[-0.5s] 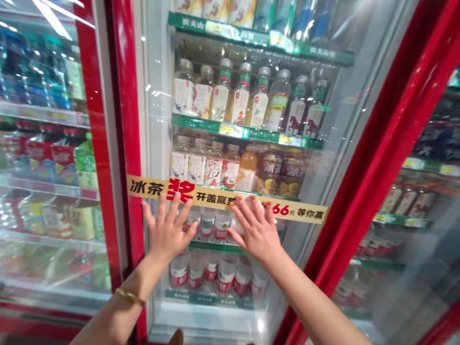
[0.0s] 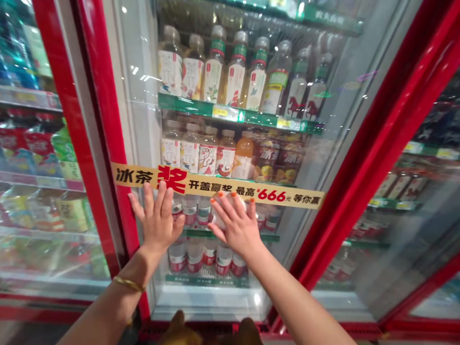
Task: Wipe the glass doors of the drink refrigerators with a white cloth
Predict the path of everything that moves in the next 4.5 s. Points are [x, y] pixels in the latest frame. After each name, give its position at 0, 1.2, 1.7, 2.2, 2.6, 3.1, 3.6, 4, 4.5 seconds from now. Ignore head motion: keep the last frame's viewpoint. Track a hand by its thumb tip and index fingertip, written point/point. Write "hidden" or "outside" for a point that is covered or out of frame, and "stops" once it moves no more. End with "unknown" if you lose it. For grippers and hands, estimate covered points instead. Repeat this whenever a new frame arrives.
white cloth: [230, 210] [246, 184] [253, 230] [267, 239] [248, 244] [260, 249] [255, 256] [239, 220] [199, 202]
left hand: [183, 213]/[170, 190] [181, 209]/[175, 188] [208, 217]/[210, 202] [229, 217]/[237, 202] [229, 218]/[237, 202] [228, 218]/[237, 204] [228, 218]/[235, 203] [206, 226]/[210, 210] [202, 242]/[190, 217]
right hand: [209, 218]/[209, 193] [231, 202]/[241, 180] [240, 229]/[255, 213] [253, 236]/[269, 224] [242, 239]/[258, 226] [246, 244]/[263, 232] [250, 245]/[261, 233] [226, 229]/[218, 213] [189, 225]/[181, 204]

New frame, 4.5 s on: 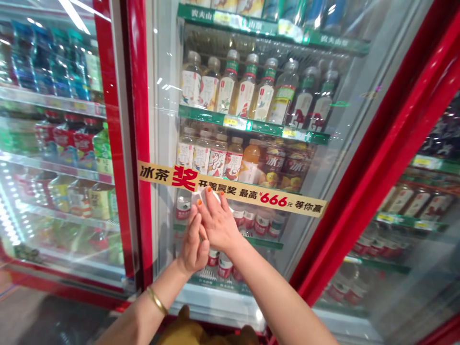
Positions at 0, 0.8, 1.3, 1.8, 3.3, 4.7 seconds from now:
white cloth: [206, 200] [176, 207] [160, 203] [179, 194] [177, 210] [251, 177]
left hand: [206, 236]/[197, 212] [185, 213]/[181, 193] [186, 205]/[171, 186] [204, 205]/[204, 184] [197, 219]/[187, 200] [271, 206]/[289, 187]
right hand: [195, 220]/[190, 200] [250, 213]/[252, 196] [249, 217]/[255, 198] [270, 226]/[273, 211] [269, 231]/[269, 216] [275, 237]/[303, 224]

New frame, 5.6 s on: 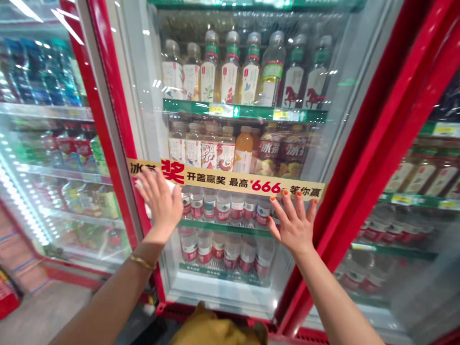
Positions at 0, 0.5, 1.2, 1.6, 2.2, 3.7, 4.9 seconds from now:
white cloth: [158, 196] [165, 181] [206, 175] [189, 232] [224, 244] [202, 192] [274, 195]
left hand: [188, 194]/[169, 173] [188, 180]/[169, 157] [234, 183]/[225, 153] [208, 235]/[214, 222] [237, 253]/[250, 243] [218, 196]/[207, 170] [283, 209]/[302, 191]
right hand: [268, 216]/[273, 199] [269, 216]/[272, 199] [269, 216]/[272, 199] [270, 216]/[272, 199] [271, 216]/[272, 199] [268, 232]/[273, 217] [266, 242]/[286, 230]

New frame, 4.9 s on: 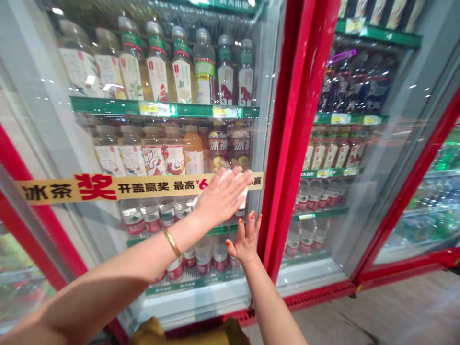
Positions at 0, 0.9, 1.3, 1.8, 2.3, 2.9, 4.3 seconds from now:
white cloth: [224, 190] [127, 206] [169, 231] [136, 246] [176, 239] hidden [249, 194]
left hand: [235, 201]/[246, 181] [150, 207]/[135, 183] [184, 234]/[190, 219] [157, 241]/[147, 225] [188, 245]/[196, 229] [183, 251]/[179, 218] [172, 214]/[164, 195]
right hand: [227, 236]/[239, 220] [215, 235]/[220, 216] [219, 234]/[222, 216] stops

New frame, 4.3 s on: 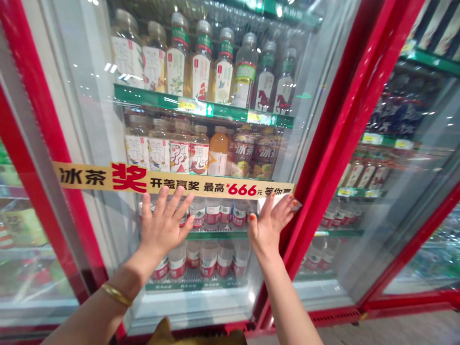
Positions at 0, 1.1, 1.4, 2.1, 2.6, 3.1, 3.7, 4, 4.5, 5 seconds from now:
white cloth: [275, 205] [236, 211] [254, 225] [209, 219] [196, 223] [183, 225] [196, 207] [163, 218] [173, 228] [177, 226]
left hand: [193, 216]/[192, 196] [161, 218]/[149, 198] [162, 218]/[151, 198] [162, 219]/[151, 199] [160, 224]/[149, 203] [148, 231]/[137, 212] [148, 234]/[137, 213] [146, 236]/[128, 214] [158, 245]/[131, 213] [154, 245]/[135, 214]
right hand: [241, 215]/[262, 196] [210, 229]/[232, 206] [223, 233]/[246, 217] [195, 237]/[203, 216] [183, 242]/[183, 217] [167, 251]/[160, 226] [175, 225]/[165, 202] [157, 247]/[142, 222] [167, 249]/[146, 230] [171, 248]/[154, 227]

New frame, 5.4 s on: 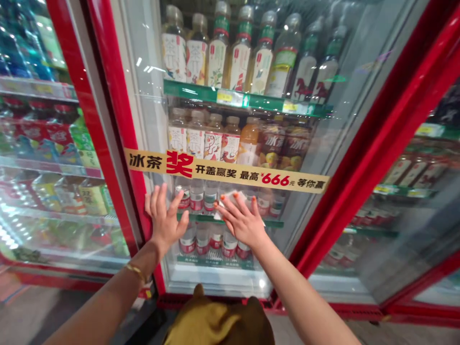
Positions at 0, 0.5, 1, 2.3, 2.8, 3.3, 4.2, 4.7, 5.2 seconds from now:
white cloth: [234, 210] [259, 208] [278, 180] [210, 105] [223, 97] [220, 79] [275, 197] [260, 208] [258, 220]
left hand: [187, 211]/[182, 194] [225, 171]/[230, 145] [226, 172]/[231, 145] [188, 157]/[171, 125] [183, 158]/[168, 126] [184, 157]/[171, 126] [255, 176]/[273, 152] [254, 179]/[272, 152] [253, 180]/[271, 154]
right hand: [233, 212]/[225, 198] [249, 213]/[251, 195] [267, 187]/[270, 165] [207, 127]/[191, 94] [219, 123]/[207, 89] [218, 103]/[207, 61] [266, 204]/[281, 188] [255, 216]/[267, 201] [247, 228]/[263, 212]

